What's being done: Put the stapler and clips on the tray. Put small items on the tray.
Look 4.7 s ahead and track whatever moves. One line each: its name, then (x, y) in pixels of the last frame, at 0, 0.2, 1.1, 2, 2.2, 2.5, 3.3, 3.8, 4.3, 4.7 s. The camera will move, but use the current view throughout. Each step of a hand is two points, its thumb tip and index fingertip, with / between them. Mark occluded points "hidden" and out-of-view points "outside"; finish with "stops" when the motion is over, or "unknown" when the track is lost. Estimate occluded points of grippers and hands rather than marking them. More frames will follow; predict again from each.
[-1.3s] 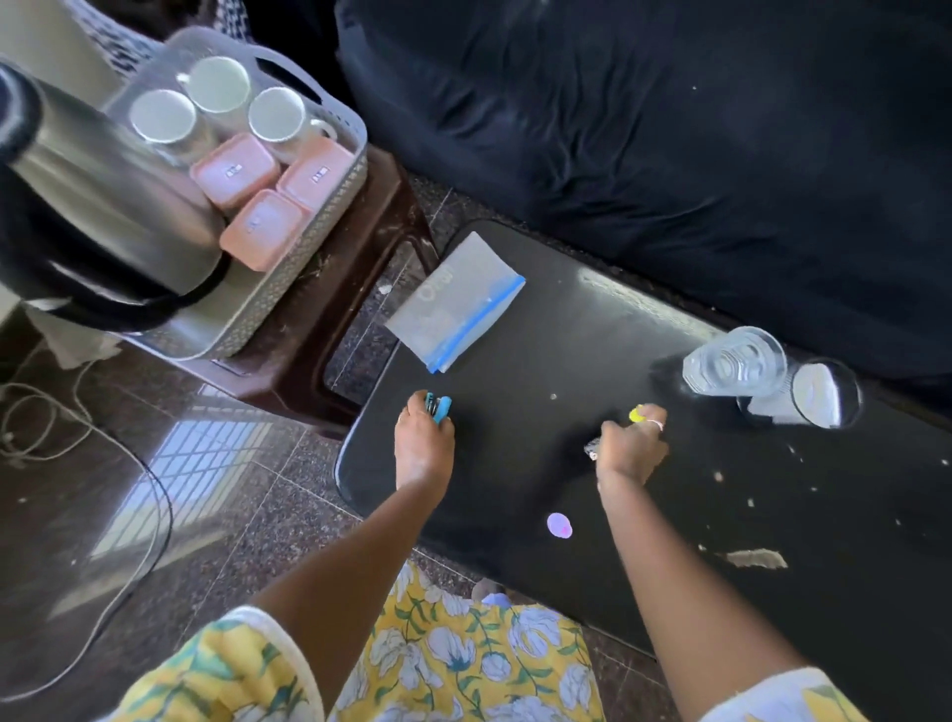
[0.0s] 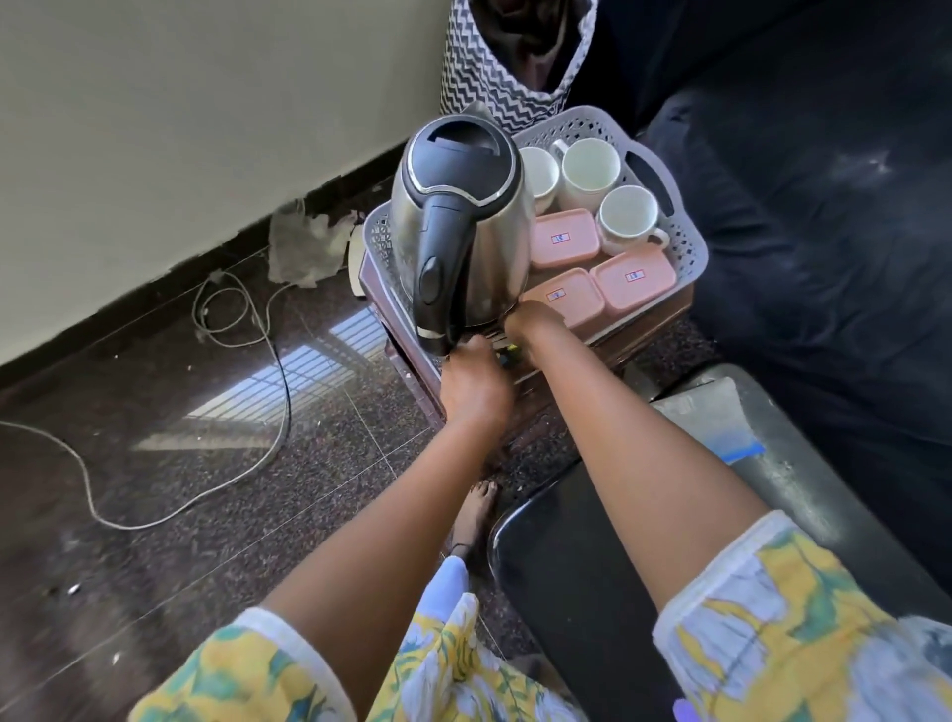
bunch of metal and yellow clips: (509, 350) (510, 343) (492, 337) stops
small pink item: (684, 712) (684, 712) hidden hidden (705, 642) (637, 493) (523, 414) (456, 366) stops
small white item: hidden hidden outside outside (774, 701) (693, 520) (484, 354) (486, 369) stops
plastic bag with blue zip: (711, 420) (711, 420) (711, 420) (711, 420) (711, 420) (711, 420) (711, 420) (711, 420) (696, 435) (681, 437)
left hand: (480, 364)/(484, 362) (486, 367)/(490, 363) (729, 548)/(757, 533) (707, 701)/(705, 707) (694, 652)/(704, 668) (641, 502)/(641, 507) (471, 369)/(475, 386) (589, 404)/(595, 386) (660, 435)/(638, 391) (652, 446)/(637, 420)
right hand: (513, 318)/(517, 321) (523, 314)/(528, 310) (760, 564)/(751, 547) outside (752, 696)/(740, 665) (685, 525)/(679, 497) (485, 346)/(499, 346) (638, 390)/(638, 378) (686, 462)/(711, 477) (684, 456)/(701, 469)

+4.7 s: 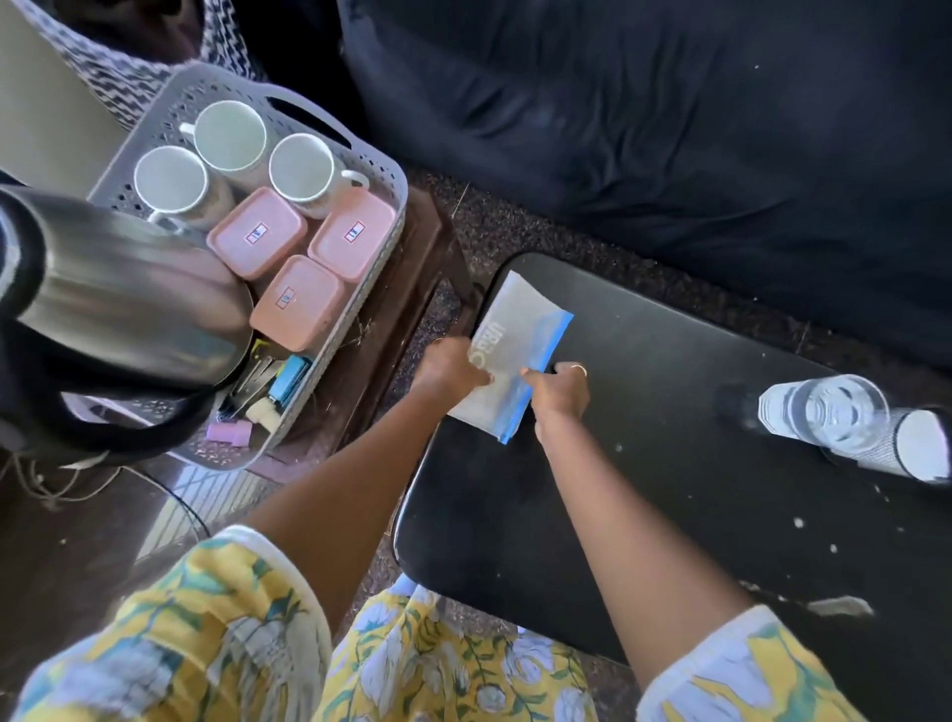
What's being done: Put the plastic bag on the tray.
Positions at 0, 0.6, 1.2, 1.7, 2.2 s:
plastic bag with blue zip: (510, 354) (532, 331) (406, 217) (280, 176) (265, 186)
left hand: (489, 378)/(469, 359) (485, 346)/(506, 325) (349, 168)/(268, 140) (164, 160)/(160, 132) (257, 198)/(204, 157)
right hand: (524, 368)/(545, 371) (545, 320)/(591, 246) (502, 226)/(496, 208) (347, 232)/(358, 216) (349, 232)/(364, 202)

